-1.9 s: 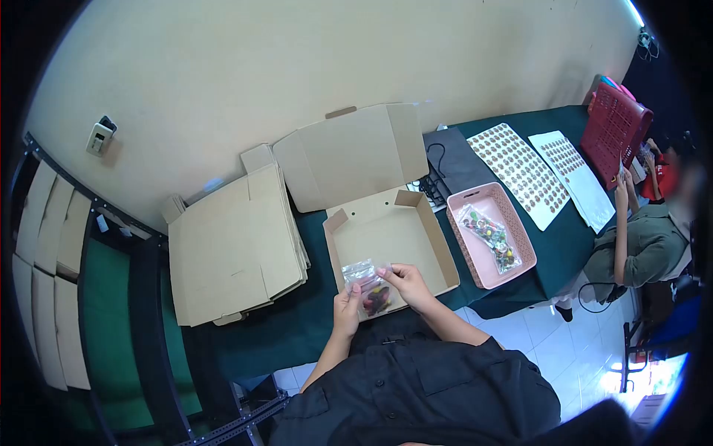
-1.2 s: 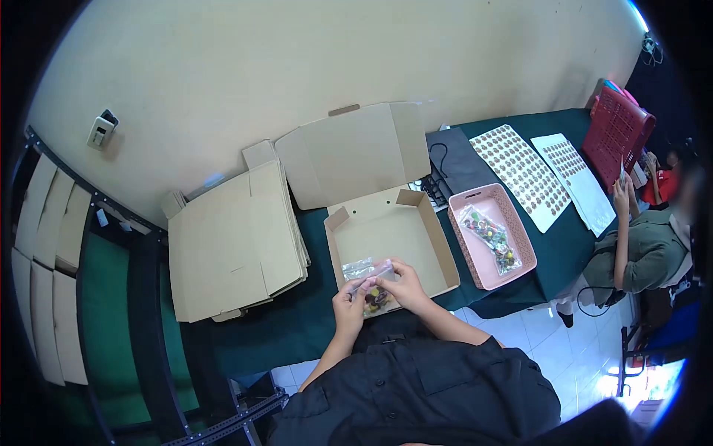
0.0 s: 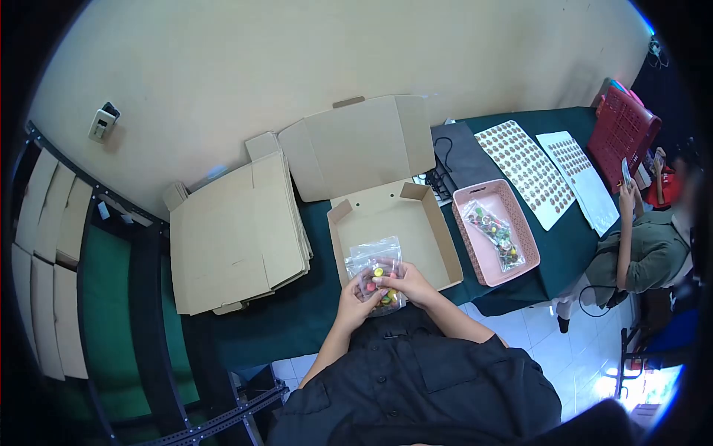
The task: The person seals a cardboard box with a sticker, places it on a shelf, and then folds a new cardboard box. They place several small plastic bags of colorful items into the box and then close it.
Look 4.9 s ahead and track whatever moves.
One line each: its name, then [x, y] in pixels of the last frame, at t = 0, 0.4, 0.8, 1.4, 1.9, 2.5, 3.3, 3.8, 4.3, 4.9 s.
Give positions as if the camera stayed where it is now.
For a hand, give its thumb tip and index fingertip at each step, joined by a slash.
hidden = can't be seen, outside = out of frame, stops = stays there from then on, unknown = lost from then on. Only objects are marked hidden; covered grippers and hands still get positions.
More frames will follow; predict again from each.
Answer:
clear zip bag of colorful candies: [380, 279] [375, 280] [378, 280] [373, 287] [400, 274] stops
clear zip bag of colorful candies: [486, 222] [486, 222] [486, 222] [486, 222] [486, 222] [486, 222] [489, 219] [504, 182] [427, 235] [452, 249]
left hand: [383, 292]/[374, 269] [371, 280]/[367, 267] [377, 285]/[368, 264] [353, 275]/[364, 271] [377, 287]/[367, 279] [377, 293]/[360, 277] [348, 289]/[345, 280] [377, 281]/[365, 269] [408, 252]/[398, 245] [425, 252]/[425, 248]
right hand: [382, 271]/[372, 264] [382, 271]/[371, 263] [382, 271]/[375, 264] [383, 269]/[376, 275] [403, 267]/[411, 251] [410, 266]/[408, 253] [488, 241]/[488, 232] [502, 209]/[503, 202] [437, 254]/[428, 232] [440, 246]/[430, 250]

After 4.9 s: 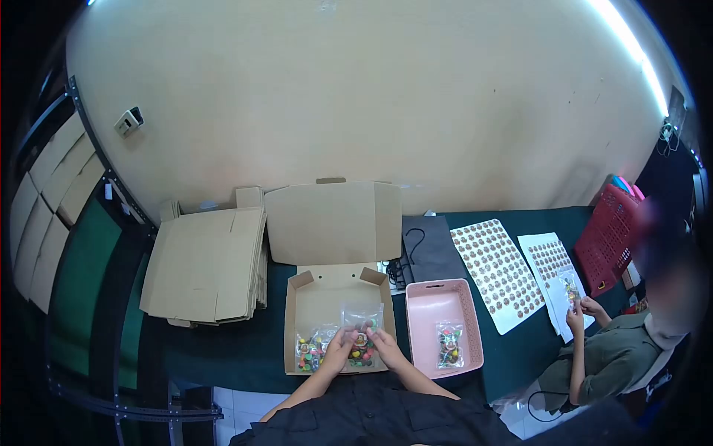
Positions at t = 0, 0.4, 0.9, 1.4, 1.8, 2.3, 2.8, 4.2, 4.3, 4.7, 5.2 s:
clear zip bag of colorful candies: [361, 338] [363, 343] [354, 355] [334, 335] [338, 339] [352, 335] [349, 337] [349, 333] [354, 337] stops
left hand: [353, 333]/[357, 330] [363, 346]/[360, 335] [354, 338]/[359, 337] [345, 337]/[329, 318] [335, 331]/[340, 331] [337, 329]/[337, 319] [342, 331]/[340, 322] [351, 338]/[353, 325] [356, 349]/[356, 328] stops
right hand: [368, 332]/[360, 332] [371, 335]/[367, 331] [373, 340]/[365, 340] [347, 326]/[341, 318] [347, 325]/[348, 318] [367, 321]/[361, 323] [349, 318]/[352, 310] [353, 324]/[350, 319] [355, 326]/[355, 323] [353, 337]/[357, 324] [356, 333]/[357, 325]

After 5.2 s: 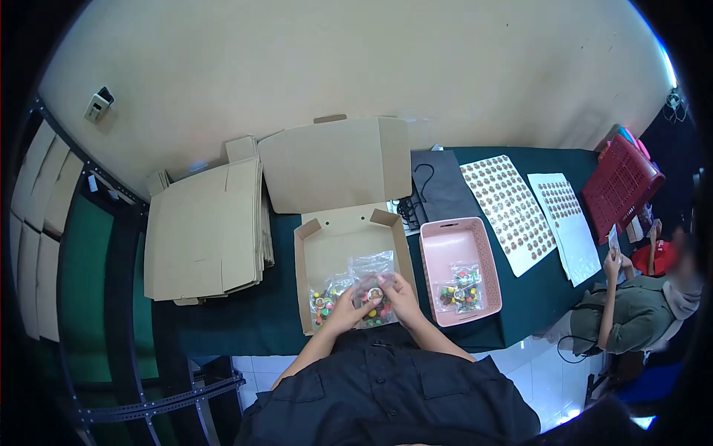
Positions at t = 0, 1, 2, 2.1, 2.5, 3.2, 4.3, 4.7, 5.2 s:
clear zip bag of colorful candies: [373, 291] [373, 302] [369, 282] [368, 286] [371, 293] [371, 294] [360, 297] stops
left hand: [375, 301]/[371, 277] [370, 292]/[366, 274] [360, 284]/[365, 283] [361, 284]/[364, 281] [357, 285]/[367, 284] [347, 277]/[355, 267] [348, 305]/[343, 291] [342, 314]/[334, 294] [339, 307]/[331, 293]
right hand: [377, 285]/[376, 276] [376, 283]/[372, 281] [368, 284]/[370, 273] [372, 281]/[371, 274] [389, 270]/[375, 277] [376, 298]/[356, 304] [373, 303]/[372, 296] [360, 296]/[364, 291] [352, 304]/[360, 304]

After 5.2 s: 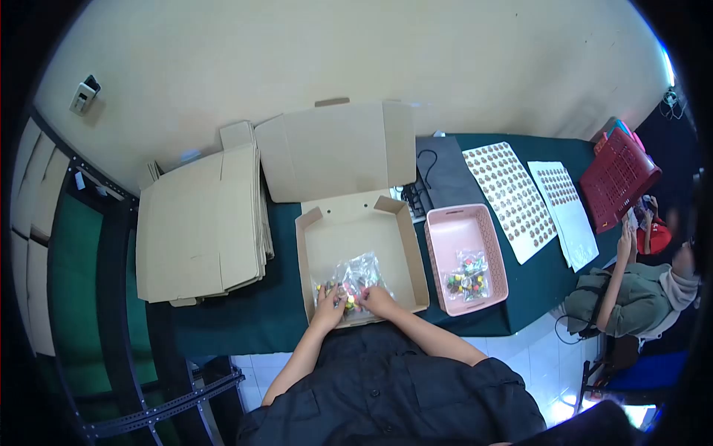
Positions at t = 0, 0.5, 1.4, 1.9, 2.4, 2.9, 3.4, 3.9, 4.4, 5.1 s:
clear zip bag of yellow, green and brown candies: [466, 284] [466, 284] [466, 284] [466, 284] [472, 283] [424, 248] [367, 277] stops
left hand: [346, 300]/[336, 284] [344, 302]/[338, 284] [337, 310]/[335, 302] [336, 309]/[338, 303] [339, 303]/[343, 297] [357, 284]/[359, 272] [364, 286]/[359, 268] [362, 282]/[360, 268] [374, 297]/[359, 268] [369, 287]/[354, 264]
right hand: [358, 296]/[366, 295] [365, 304]/[374, 306] [367, 292]/[374, 295] [453, 268]/[459, 259] [466, 290]/[473, 267] [441, 249]/[442, 244] [371, 281]/[364, 270] stops

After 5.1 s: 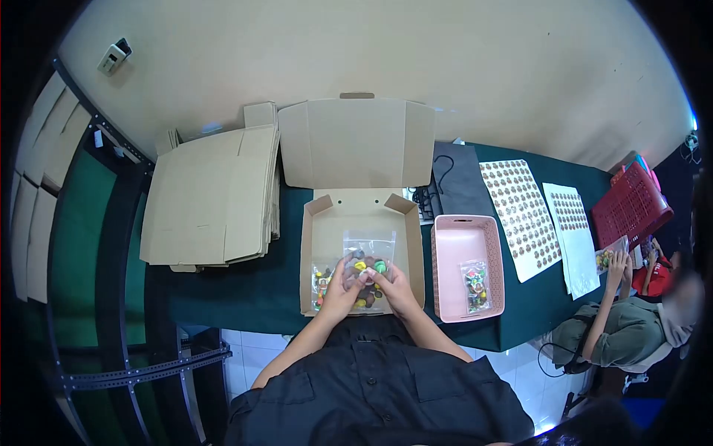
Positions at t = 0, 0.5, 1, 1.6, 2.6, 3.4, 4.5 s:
clear zip bag of yellow, green and brown candies: [367, 270] [368, 270] [364, 272] [378, 278] [377, 256] [381, 289] [369, 283]
left hand: [367, 279]/[356, 255] [362, 277]/[355, 261] [362, 279]/[356, 263] [379, 295]/[368, 271] [357, 271]/[355, 243] [358, 260]/[373, 256] [348, 267]/[362, 262]
right hand: [372, 271]/[367, 263] [372, 273]/[368, 261] [370, 276]/[367, 261] [385, 261]/[380, 258] [389, 254]/[382, 241] [385, 247]/[374, 254] [377, 256]/[370, 259]

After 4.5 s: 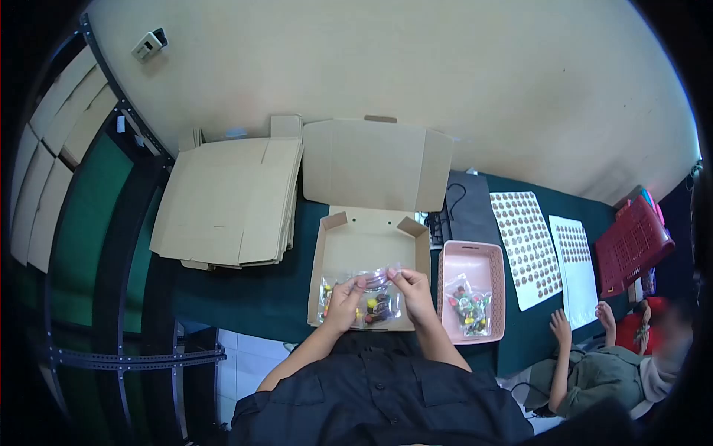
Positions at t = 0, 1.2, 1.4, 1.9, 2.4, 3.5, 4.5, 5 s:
clear zip bag of yellow, green and brown candies: [378, 299] [386, 278] [387, 284] [368, 300] [373, 277] [370, 287] [357, 272] [371, 282]
left hand: [363, 280]/[375, 277] [385, 298]/[378, 280] [387, 303]/[379, 284] [352, 274]/[365, 277] [384, 292]/[380, 271] [371, 292]/[368, 284] [361, 280]/[367, 283] [364, 284]/[368, 285]
right hand: [391, 272]/[384, 275] [392, 275]/[386, 273] [408, 265]/[402, 265] [390, 280]/[374, 284] [381, 281]/[380, 263] [398, 273]/[389, 272] [394, 272]/[390, 265] [379, 282]/[373, 284]

